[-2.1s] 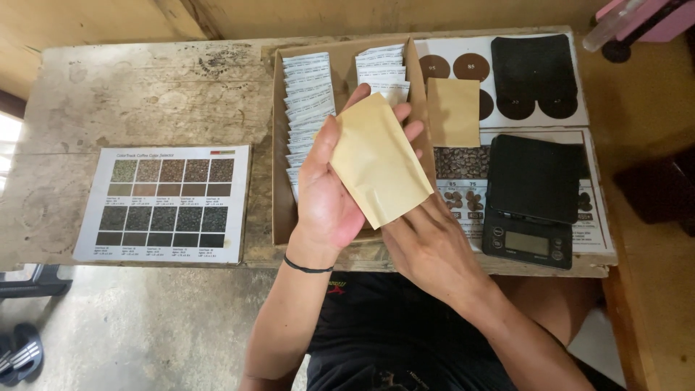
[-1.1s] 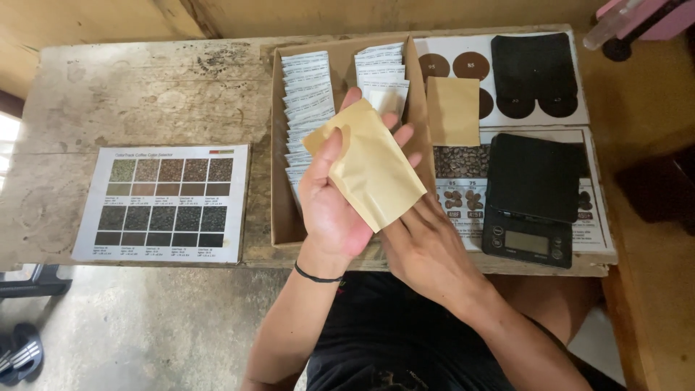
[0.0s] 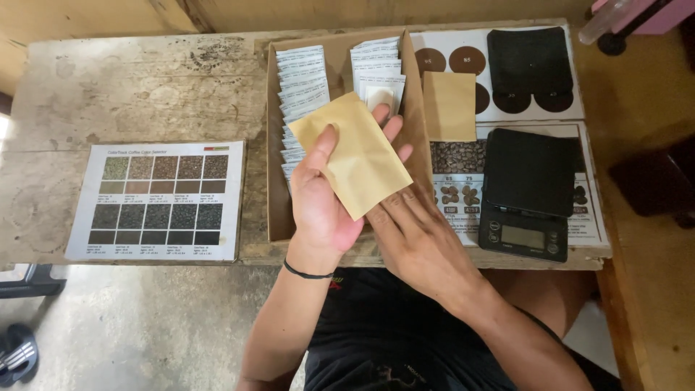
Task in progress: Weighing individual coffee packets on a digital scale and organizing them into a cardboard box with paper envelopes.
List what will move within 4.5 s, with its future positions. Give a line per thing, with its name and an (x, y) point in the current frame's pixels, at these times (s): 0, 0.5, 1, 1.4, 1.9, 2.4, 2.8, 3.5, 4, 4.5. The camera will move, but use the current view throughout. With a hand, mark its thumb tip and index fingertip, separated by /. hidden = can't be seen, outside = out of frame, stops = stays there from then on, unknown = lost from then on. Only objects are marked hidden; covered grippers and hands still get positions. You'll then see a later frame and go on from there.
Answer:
kraft paper envelope: (353, 155) (357, 158) (363, 160) (388, 128) (388, 133) (394, 122) (487, 41) hidden hidden hidden
left hand: (331, 128)/(368, 104) (322, 119)/(341, 115) (336, 130)/(363, 130) (314, 132)/(325, 119) (374, 161)/(364, 153) (343, 140)/(348, 145) (328, 140)/(329, 131) (347, 218)/(353, 203) (350, 225)/(353, 206) (378, 223)/(374, 202)
right hand: (379, 216)/(360, 187) (385, 201)/(376, 187) (387, 173)/(383, 158) (434, 124)/(429, 114) (415, 121)/(421, 86) (425, 109)/(427, 101) (529, 50)/(526, 56) (462, 136)/(460, 127) (459, 143)/(456, 133) (446, 91)/(443, 86)

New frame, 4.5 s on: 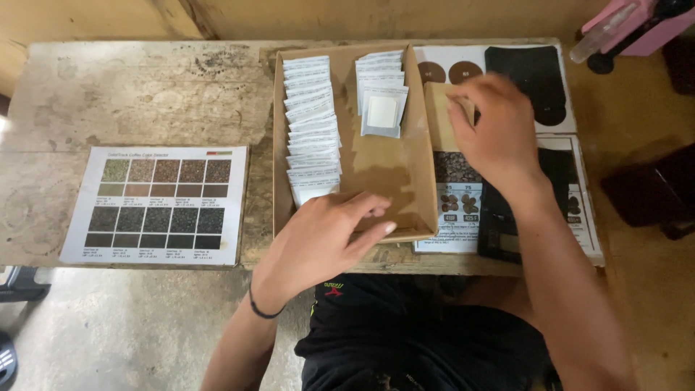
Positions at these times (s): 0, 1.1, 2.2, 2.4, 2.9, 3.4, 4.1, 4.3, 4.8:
cardboard box of white packets: (353, 142) (348, 140) (328, 119) stops
left hand: (390, 228)/(384, 208) (396, 243)/(372, 243) (371, 223)/(356, 225) (390, 225)/(376, 220) (393, 225)/(380, 225) (488, 245)/(473, 230) (469, 195)/(448, 161) (470, 190)/(450, 158) (462, 179)/(452, 148)
right hand: (454, 103)/(450, 97) (417, 58)/(424, 38) (456, 146)/(456, 136) (458, 139)/(454, 135) (460, 140)/(459, 145) (452, 153)/(457, 141) (456, 141)/(456, 137) stops

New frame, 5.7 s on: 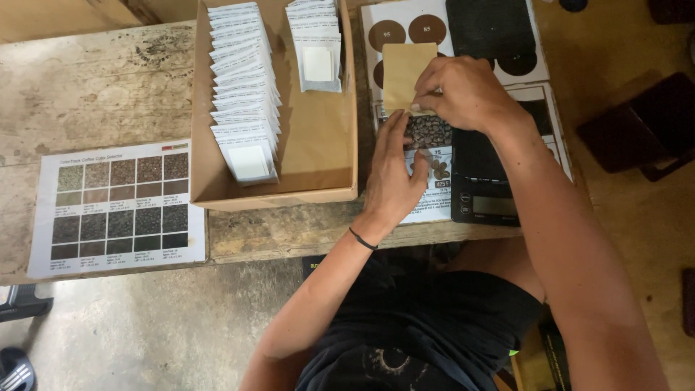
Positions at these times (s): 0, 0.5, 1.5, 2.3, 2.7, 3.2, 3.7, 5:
kraft paper envelope: (408, 78) (409, 78) (450, 75) (454, 82) (462, 86) (458, 95) (483, 108) (546, 124)
left hand: (421, 152)/(406, 114) (421, 152)/(408, 116) (414, 89)/(423, 92) (423, 86)/(429, 80) (430, 91)/(435, 85) (431, 76)/(446, 72) (509, 82)/(508, 74) (576, 76)/(567, 68)
right hand: (419, 101)/(418, 102) (420, 98)/(420, 102) (484, 100)/(495, 101) (506, 98)/(509, 91) (497, 96)/(494, 92) (486, 113)/(489, 112) (510, 139)/(521, 117) (580, 170)/(580, 169)

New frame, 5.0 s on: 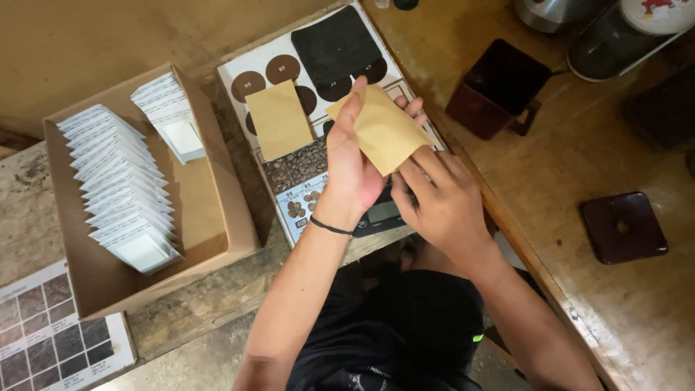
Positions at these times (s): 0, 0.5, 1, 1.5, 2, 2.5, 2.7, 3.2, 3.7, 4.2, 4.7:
kraft paper envelope: (380, 129) (391, 118) (390, 104) (390, 100) (385, 106) (383, 112) (385, 110) (379, 110) (367, 107) (366, 101) (362, 98)
dark maroon square container with handle: (497, 90) (497, 90) (497, 90) (498, 87) (496, 79) (505, 64) (507, 58) (449, 38) (397, 29) (373, 18) (352, 11)
left hand: (363, 90)/(368, 80) (391, 91)/(398, 71) (380, 71)/(388, 74) (376, 64)/(386, 64) (370, 71)/(382, 69) (365, 82)/(390, 81) (362, 79)/(386, 86) (345, 84)/(379, 79) (329, 88)/(363, 86) (328, 88)/(366, 78) (325, 88)/(359, 71)
right hand: (403, 168)/(401, 168) (399, 172)/(408, 174) (547, 80)/(557, 60) (539, 62)/(541, 66) (538, 58)/(543, 52) (548, 50)/(550, 17) (549, 49)/(557, 8) (474, 31)/outside (415, 33)/outside (392, 17)/outside (372, 16)/(329, 8)

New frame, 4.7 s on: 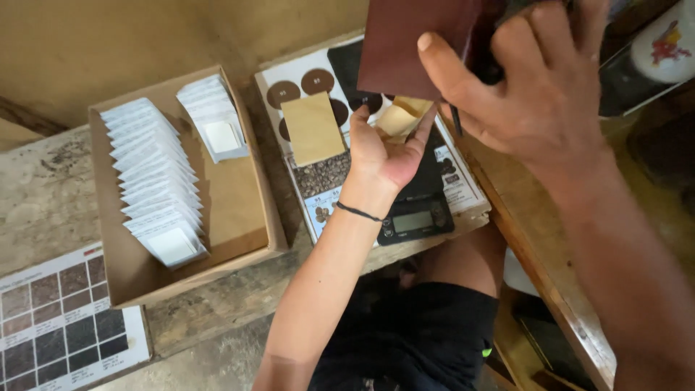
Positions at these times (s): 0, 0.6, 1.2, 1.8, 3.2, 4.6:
kraft paper envelope: (402, 117) (397, 118) (392, 125) (399, 123) (384, 139) (260, 117)
dark maroon square container with handle: (424, 41) (423, 32) (425, 55) (454, 43) (525, 120) (480, 143)
left hand: (368, 106)/(401, 93) (370, 106)/(398, 89) (366, 110)/(398, 85) (378, 113)/(408, 95) (372, 132)/(408, 120) (198, 159)/(180, 113)
right hand: (458, 49)/(427, 40) (449, 47)/(420, 41) (442, 74)/(426, 73) (461, 101)/(475, 42) (561, 106)/(555, 123) (294, 106)/(299, 114)

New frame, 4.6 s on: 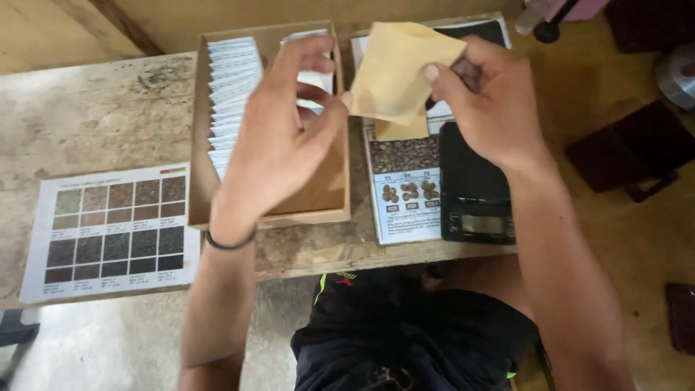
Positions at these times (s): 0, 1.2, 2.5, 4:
kraft paper envelope: (400, 72) (301, 89) (295, 77) (278, 60)
left hand: (335, 100)/(332, 48) (269, 89)/(260, 94) (260, 68)/(255, 77) (260, 83)/(256, 90)
right hand: (429, 69)/(431, 79) (322, 73)/(337, 75) (318, 69)/(324, 75) (300, 102)/(304, 88)

